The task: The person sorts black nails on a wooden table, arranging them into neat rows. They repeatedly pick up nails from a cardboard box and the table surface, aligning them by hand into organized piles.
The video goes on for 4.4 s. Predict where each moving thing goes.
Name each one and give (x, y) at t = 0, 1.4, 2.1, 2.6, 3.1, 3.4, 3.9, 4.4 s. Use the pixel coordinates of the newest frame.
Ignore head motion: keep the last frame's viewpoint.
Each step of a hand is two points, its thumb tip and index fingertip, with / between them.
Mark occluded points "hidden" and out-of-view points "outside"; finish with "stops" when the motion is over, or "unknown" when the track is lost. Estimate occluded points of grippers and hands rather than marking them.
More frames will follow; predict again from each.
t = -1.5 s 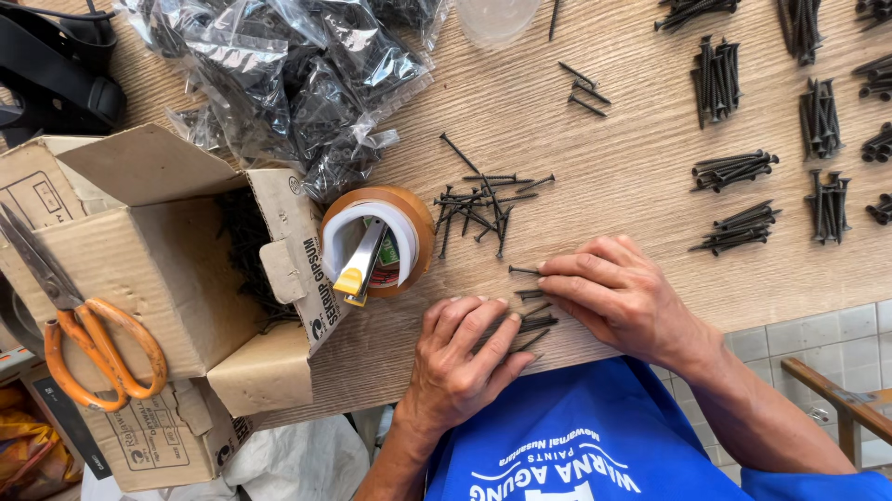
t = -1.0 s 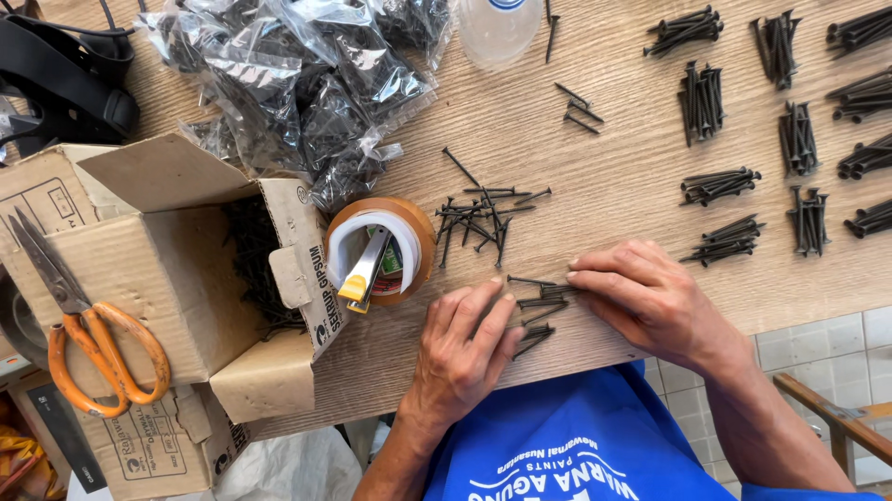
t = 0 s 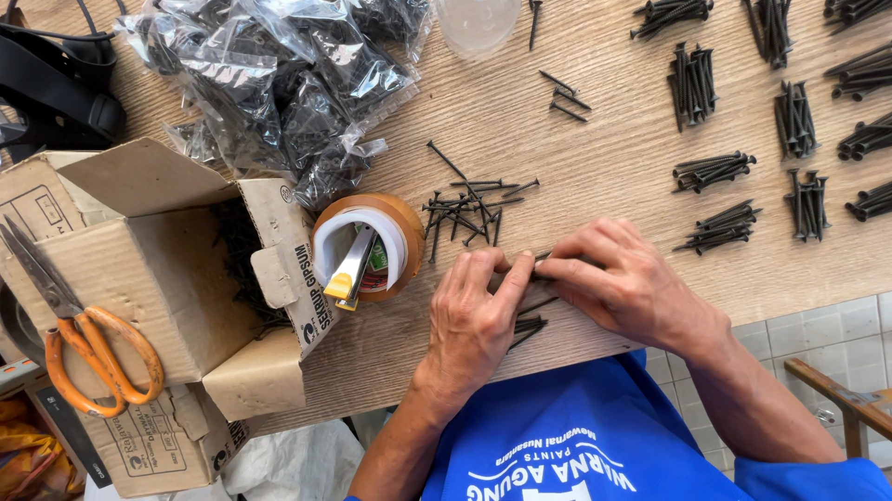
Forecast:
bundle of black nails: (528, 303) (538, 316) (537, 308) (545, 312) (665, 315) (856, 289) outside outside
left hand: (530, 277)/(528, 257) (534, 327)/(527, 292) (531, 327)/(524, 291) (530, 329)/(529, 296) (640, 326)/(653, 305) (817, 301)/(816, 271) outside outside
right hand: (553, 277)/(542, 271) (541, 328)/(533, 293) (553, 318)/(545, 286) (558, 315)/(538, 291) (680, 330)/(655, 301) (822, 293)/(816, 267) outside outside

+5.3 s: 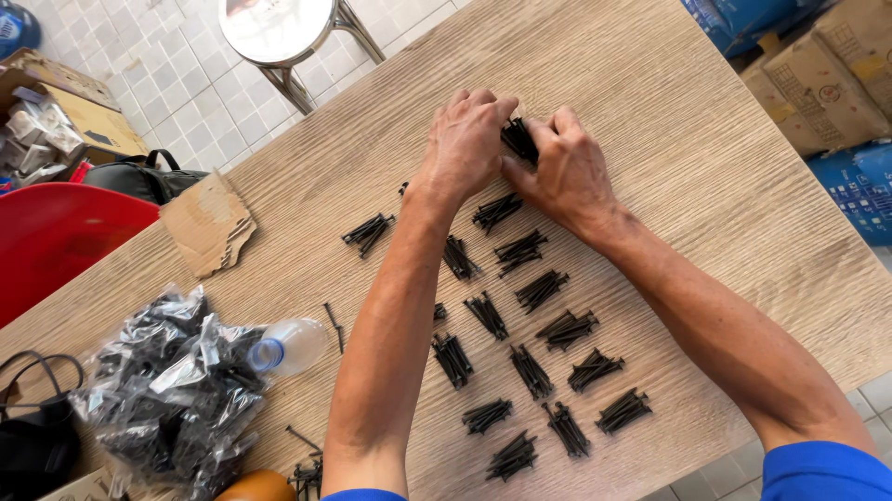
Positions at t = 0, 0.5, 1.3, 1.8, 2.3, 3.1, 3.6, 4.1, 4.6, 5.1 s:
bundle of black nails: (520, 139) (475, 180) hidden hidden hidden hidden hidden hidden hidden hidden
bundle of black nails: (308, 477) (308, 477) (313, 484) (321, 486) (322, 484) outside outside outside outside outside
left hand: (488, 142)/(514, 106) (435, 404)/(431, 378) outside/(316, 490) outside/(322, 496) (320, 489)/(304, 471) outside outside outside outside outside
right hand: (496, 161)/(528, 119) (457, 270)/(462, 236) (346, 479)/(330, 463) (367, 462)/(361, 449) (366, 477)/(357, 461) (326, 498)/(314, 492) outside/(325, 498) outside/(317, 494) (316, 492)/(316, 477) (321, 487)/(321, 477)

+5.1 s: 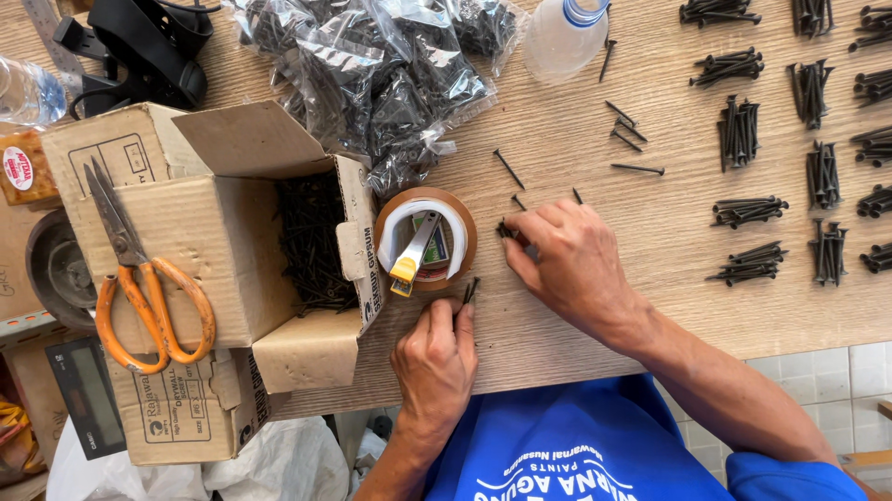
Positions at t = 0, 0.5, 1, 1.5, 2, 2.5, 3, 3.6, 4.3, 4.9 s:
left hand: (468, 306)/(454, 318) (490, 296)/(474, 288) (480, 301)/(473, 294) (477, 304)/(470, 295) (478, 304)/(471, 294) (478, 302)/(471, 295) (479, 302)/(470, 295) (479, 303)/(471, 298) (477, 300)/(468, 295) (497, 302)/(469, 287)
right hand: (506, 240)/(511, 229) (499, 290)/(490, 270) (587, 242)/(592, 217) (611, 248)/(611, 212) (588, 226)/(595, 214) (592, 241)/(597, 231) (605, 228)/(618, 233) (499, 191)/(502, 188) (489, 291)/(497, 285) (537, 306)/(521, 281)

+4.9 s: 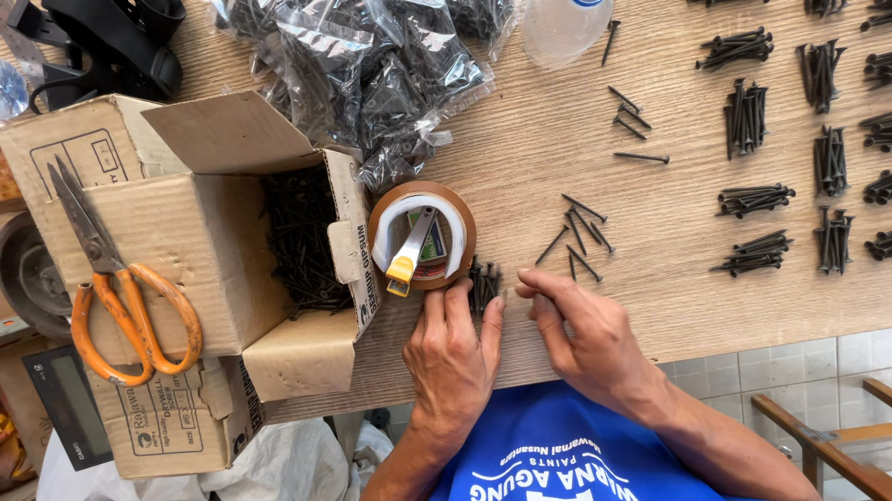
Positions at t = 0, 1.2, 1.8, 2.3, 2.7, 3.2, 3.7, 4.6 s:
bundle of black nails: (482, 285) (517, 338) (524, 344) (740, 329) outside outside outside outside
left hand: (497, 297)/(467, 283) (506, 349)/(510, 335) (513, 361)/(526, 347) (735, 347)/(740, 327) outside outside outside outside
right hand: (538, 302)/(522, 277) (538, 346)/(523, 324) (541, 357)/(522, 332) (764, 355)/(730, 315) outside outside outside outside

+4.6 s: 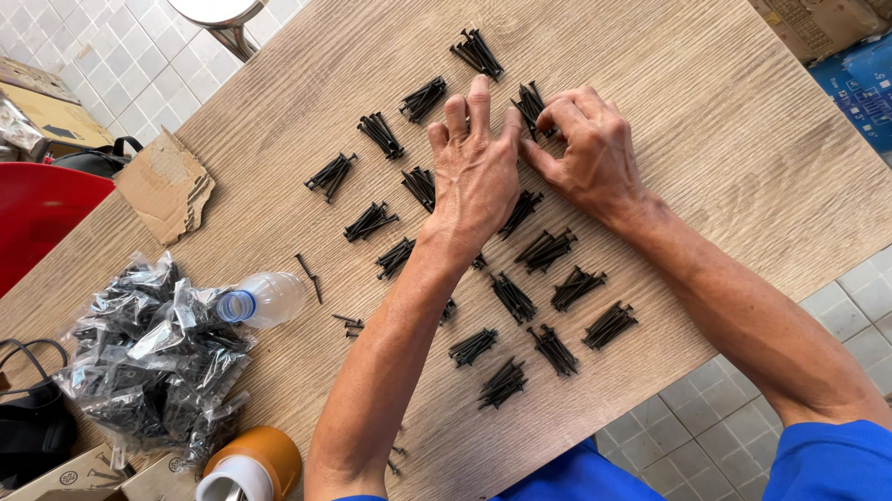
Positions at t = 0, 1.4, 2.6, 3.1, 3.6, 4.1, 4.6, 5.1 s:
small bundle of black nails: (397, 452) (370, 427) (366, 448) (350, 451) (354, 436) (351, 440) (356, 445) (360, 464)
black nail: hidden hidden (357, 400) (357, 400) (357, 400) (357, 400) (356, 401) (367, 377)
left hand: (488, 160)/(508, 116) (371, 460)/(342, 434) (366, 476)/(362, 459) (361, 477)/(345, 463) (365, 461)/(354, 445) (352, 469)/(336, 443) (350, 470)/(353, 454) (342, 489)/(355, 470)
right hand: (518, 139)/(543, 128) (372, 432)/(361, 410) (384, 456)/(378, 450) (388, 467)/(381, 461) (380, 423)/(376, 418) (365, 444)/(359, 443) (373, 406)/(370, 390) (385, 371)/(378, 369)

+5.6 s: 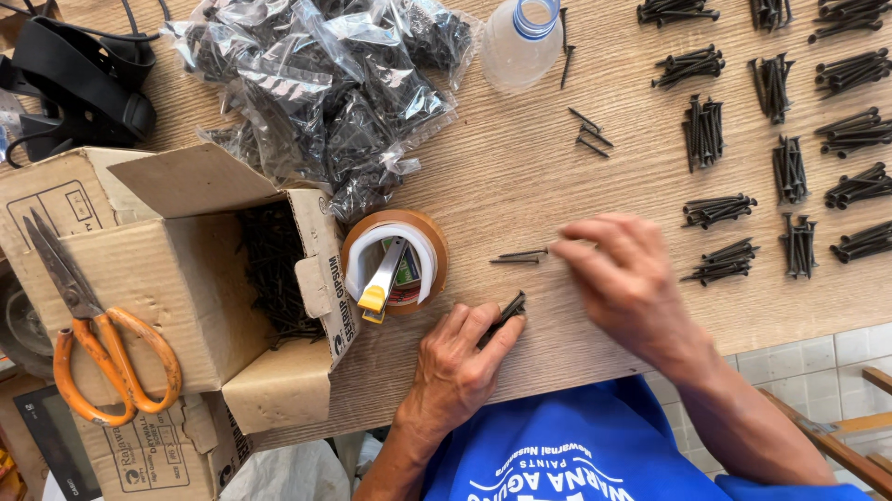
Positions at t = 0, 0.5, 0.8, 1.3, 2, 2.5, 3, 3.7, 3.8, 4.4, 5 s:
small bundle of black nails: (506, 313) (511, 322) (507, 323) (503, 326) (498, 329) (506, 321) (507, 322) (506, 322) (508, 321) (508, 320) (514, 329)
black nail: (523, 253) (523, 253) (523, 253) (523, 253) (523, 253) (523, 253) (523, 253) (523, 253) (523, 253) (523, 253) (513, 286)
black nail: (514, 260) (514, 260) (514, 260) (514, 260) (514, 260) (514, 260) (514, 260) (514, 260) (514, 260) (514, 260) (518, 296)
pinch of black nails: hidden hidden hidden hidden hidden (257, 286) (462, 170) (519, 226) (521, 227) (509, 241) (507, 282)
left hand: (500, 329)/(522, 318) (501, 334)/(526, 328) (496, 336)/(519, 328) (486, 340)/(506, 343) (502, 336)/(522, 330) (492, 338)/(519, 329) (494, 331)/(519, 327) (497, 335)/(521, 325) (500, 334)/(523, 326) (498, 335)/(521, 326) (519, 343)/(498, 313)
right hand: (565, 256)/(554, 248) (600, 177)/(575, 177) (506, 269)/(504, 251) (362, 343)/(337, 323) (248, 300)/(268, 321) (289, 270)/(270, 285) (467, 184)/(471, 173) (536, 236)/(526, 221) (537, 238)/(527, 221) (522, 276)/(514, 235) (557, 295)/(530, 275)

